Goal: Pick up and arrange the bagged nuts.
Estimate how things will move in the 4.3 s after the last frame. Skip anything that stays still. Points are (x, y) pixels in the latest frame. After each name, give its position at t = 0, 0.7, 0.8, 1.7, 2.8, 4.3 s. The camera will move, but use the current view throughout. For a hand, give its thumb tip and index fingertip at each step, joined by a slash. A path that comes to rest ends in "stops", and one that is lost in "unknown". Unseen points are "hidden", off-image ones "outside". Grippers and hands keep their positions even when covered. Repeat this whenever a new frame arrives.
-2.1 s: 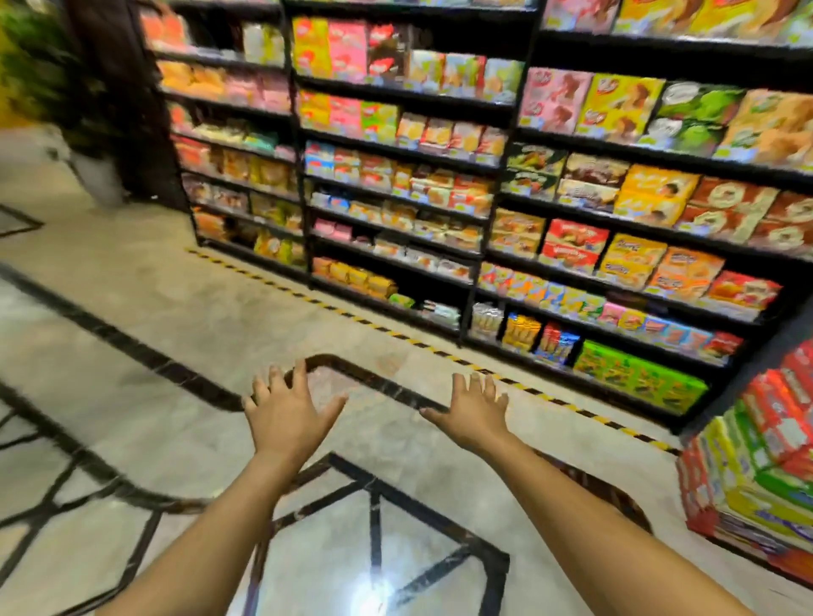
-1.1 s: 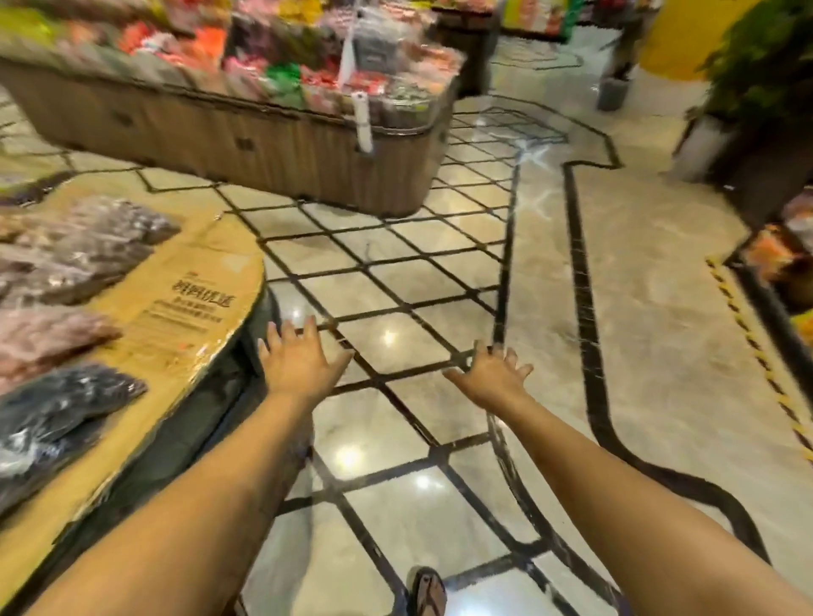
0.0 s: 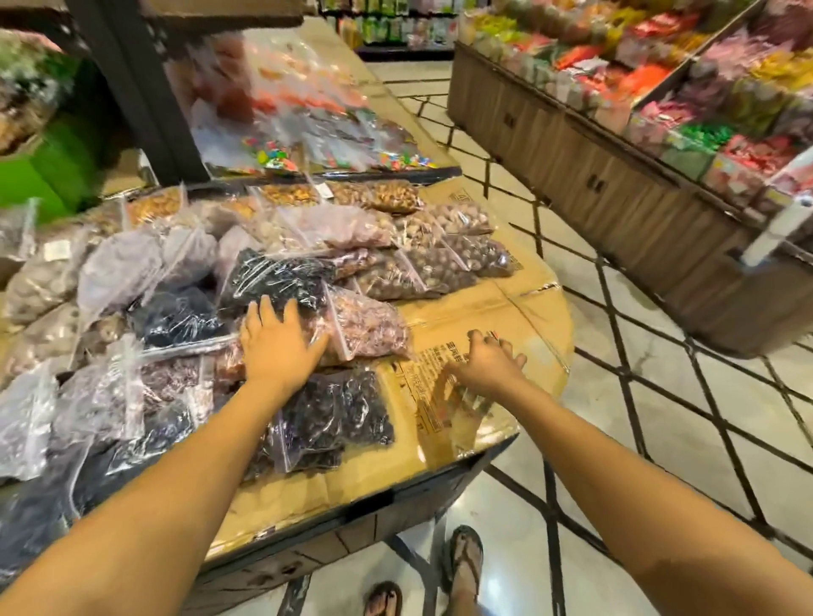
clear bag of pink dried fruit: (337, 226) (337, 226) (337, 226) (457, 190) (470, 240) (452, 304)
clear bag of pink dried fruit: (352, 263) (352, 263) (352, 263) hidden (369, 235) (401, 305)
left hand: (327, 328)/(286, 297) (329, 270)/(269, 259) (315, 270)/(254, 260) (386, 227)/(341, 190) (393, 215)/(352, 214) (395, 306)/(386, 320)
right hand: (443, 361)/(469, 338) (398, 257)/(406, 214) (379, 252)/(385, 203) (458, 215)/(472, 207) (481, 270)/(483, 240) (480, 317)/(457, 280)

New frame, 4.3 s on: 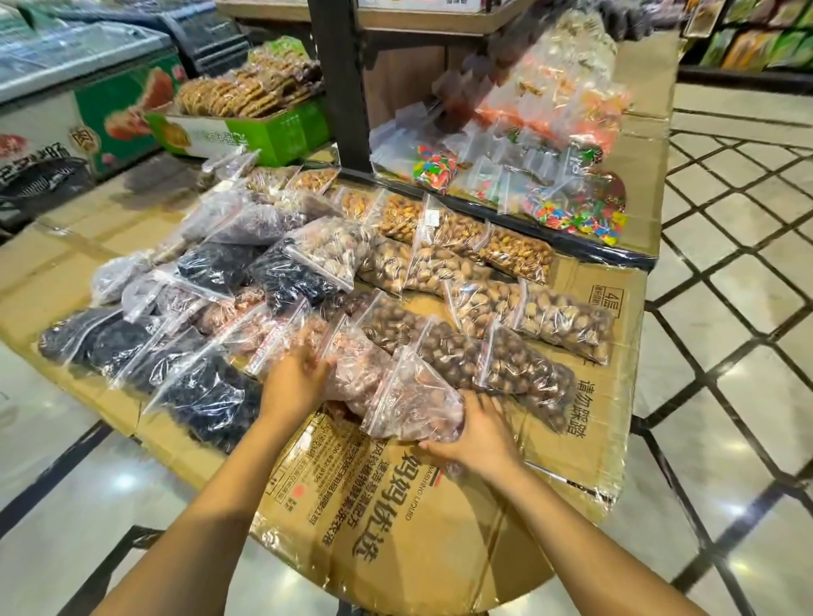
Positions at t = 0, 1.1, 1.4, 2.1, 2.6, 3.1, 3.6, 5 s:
clear bag of pink dried fruit: (417, 404) (431, 388) stops
clear bag of purple-grey dried fruit: (213, 213) (213, 213) (213, 213) (184, 195) (93, 258) outside outside (94, 255)
clear bag of purple-grey dried fruit: (258, 225) (258, 225) (258, 225) (230, 213) (147, 282) (56, 386) outside outside
left hand: (332, 360)/(318, 367) (277, 261)/(244, 236) (218, 225)/(185, 198) (157, 180)/(177, 199) (43, 220)/(56, 259) outside outside (77, 248)/(129, 242)
right hand: (418, 443)/(459, 385) (360, 303)/(402, 267) (280, 255)/(321, 226) (243, 196)/(243, 189) (186, 228)/(159, 249) (104, 315)/(81, 350) (0, 314)/outside outside

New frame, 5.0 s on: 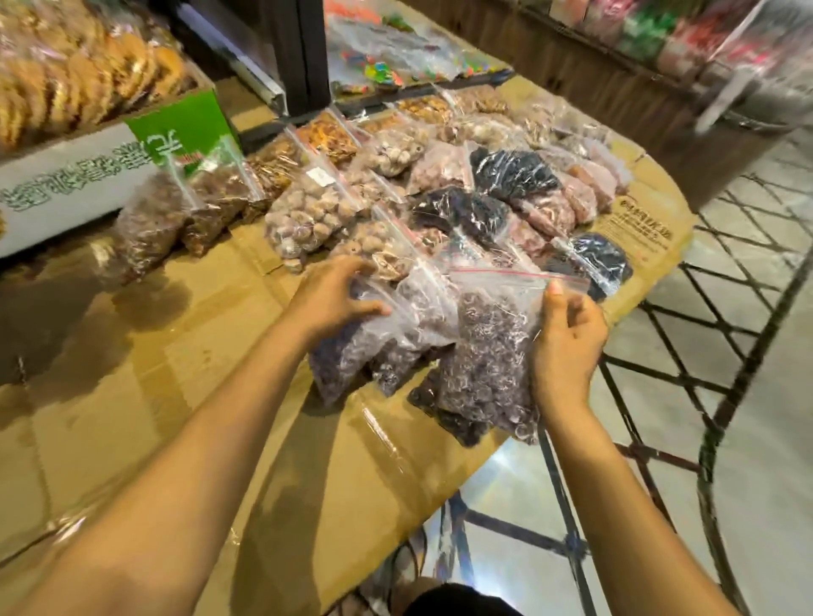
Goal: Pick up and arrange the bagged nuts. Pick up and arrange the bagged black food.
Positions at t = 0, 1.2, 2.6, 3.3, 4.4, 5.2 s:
clear bag of purple-grey dried fruit: (493, 353) (341, 385) (300, 395) (264, 415) stops
clear bag of black dried fruit: (460, 213) (460, 213) (460, 213) (460, 213) (482, 212) (501, 186)
left hand: (399, 314)/(381, 280) (257, 407)/(320, 382) (300, 447)/(265, 360) (454, 239)/(388, 187) (497, 192)/(433, 174) (518, 172)/(464, 163)
right hand: (557, 283)/(551, 311) (396, 334)/(383, 335) (442, 327)/(445, 327) (510, 192)/(536, 174) (506, 192)/(521, 147) (534, 189)/(537, 149)

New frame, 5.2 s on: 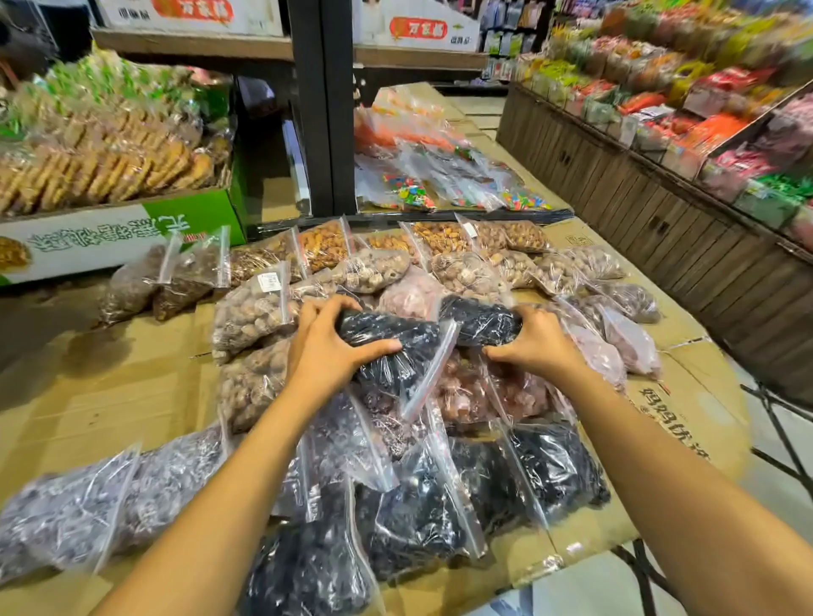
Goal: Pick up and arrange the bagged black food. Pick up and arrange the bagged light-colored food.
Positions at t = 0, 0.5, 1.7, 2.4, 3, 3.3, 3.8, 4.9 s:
clear bag of black dried fruit: (396, 349) (376, 378) (514, 454) (374, 545) (214, 593) (214, 607) stops
clear bag of black dried fruit: (480, 321) (514, 403) (610, 456) (630, 455) stops
clear bag of round beige nuts: (371, 269) (371, 269) (371, 269) (371, 269) (371, 269) (371, 269) (371, 269) (392, 267)
left hand: (406, 342)/(365, 313) (360, 361)/(335, 360) (540, 466)/(495, 452) (351, 552)/(349, 564) (186, 610)/(155, 586) (139, 590)/(121, 572) (281, 341)/(242, 315) (402, 289)/(376, 250)
right hand: (486, 352)/(509, 308) (523, 452)/(553, 398) (648, 513)/(604, 414) (578, 495)/(538, 416) (346, 541)/(354, 474) (354, 518)/(363, 466) (419, 349)/(432, 313) (448, 282)/(482, 256)

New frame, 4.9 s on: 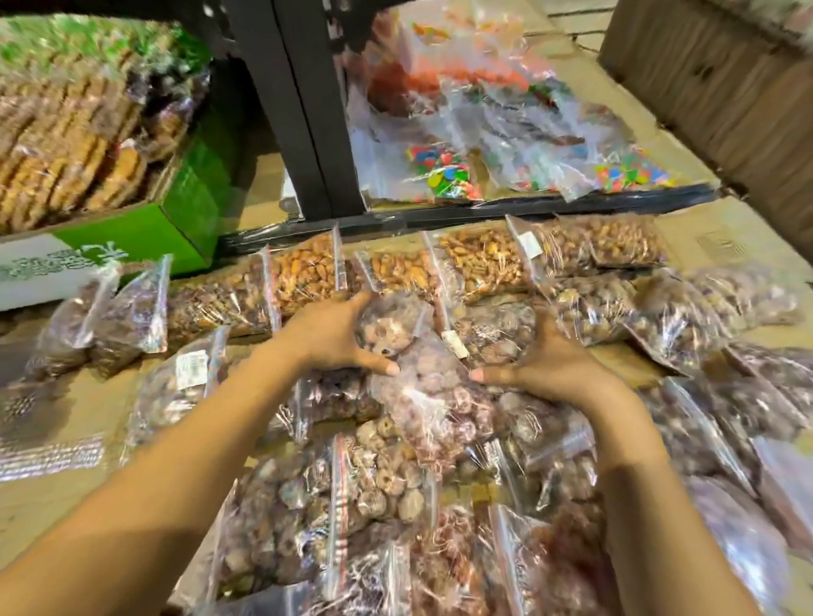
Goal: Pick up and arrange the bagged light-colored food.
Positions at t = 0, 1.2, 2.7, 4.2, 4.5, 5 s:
clear bag of round beige nuts: (391, 324) outside hidden (154, 419) (102, 426) (82, 429)
clear bag of round beige nuts: (498, 337) outside hidden outside outside (73, 535)
left hand: (397, 373)/(373, 290) outside unknown
right hand: (471, 373)/(542, 305) outside unknown

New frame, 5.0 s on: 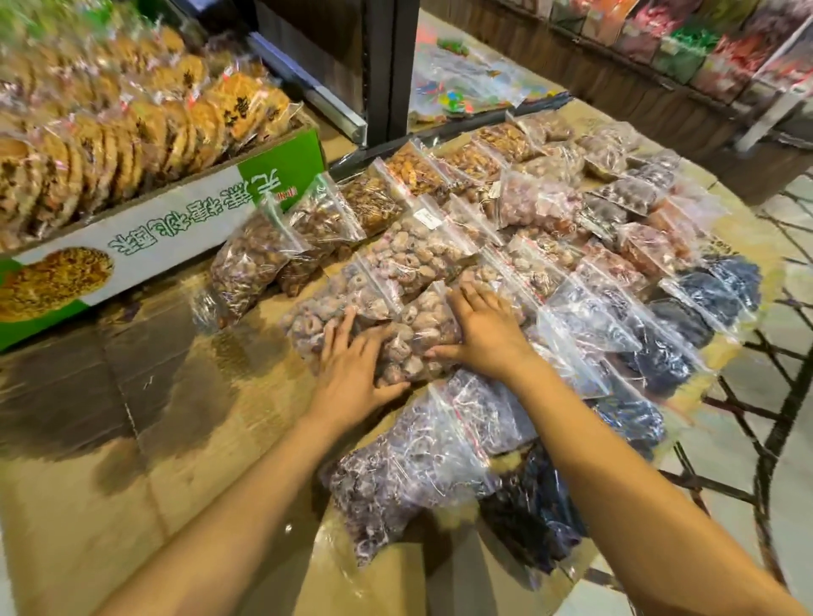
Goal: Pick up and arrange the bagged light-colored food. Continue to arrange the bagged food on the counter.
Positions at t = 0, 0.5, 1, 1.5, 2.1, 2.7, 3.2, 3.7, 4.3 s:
clear bag of round beige nuts: (419, 337) (404, 354) stops
labelled bag of pink dried fruit: (539, 203) (539, 203) (539, 203) (539, 203) (539, 203) (539, 203) (539, 203) (528, 197) (676, 121)
left hand: (411, 382)/(389, 326) (436, 415)/(398, 333) outside/(623, 577) outside (797, 380)/(750, 316) (740, 258)/(688, 224) (641, 253)/(583, 247) (610, 257)/(551, 258) (689, 167)/(631, 173)
right hand: (426, 348)/(451, 282) (537, 452)/(587, 427) outside outside outside (800, 273)/(811, 249) (647, 214)/(639, 187) (549, 220)/(539, 194) (703, 119)/(686, 116)

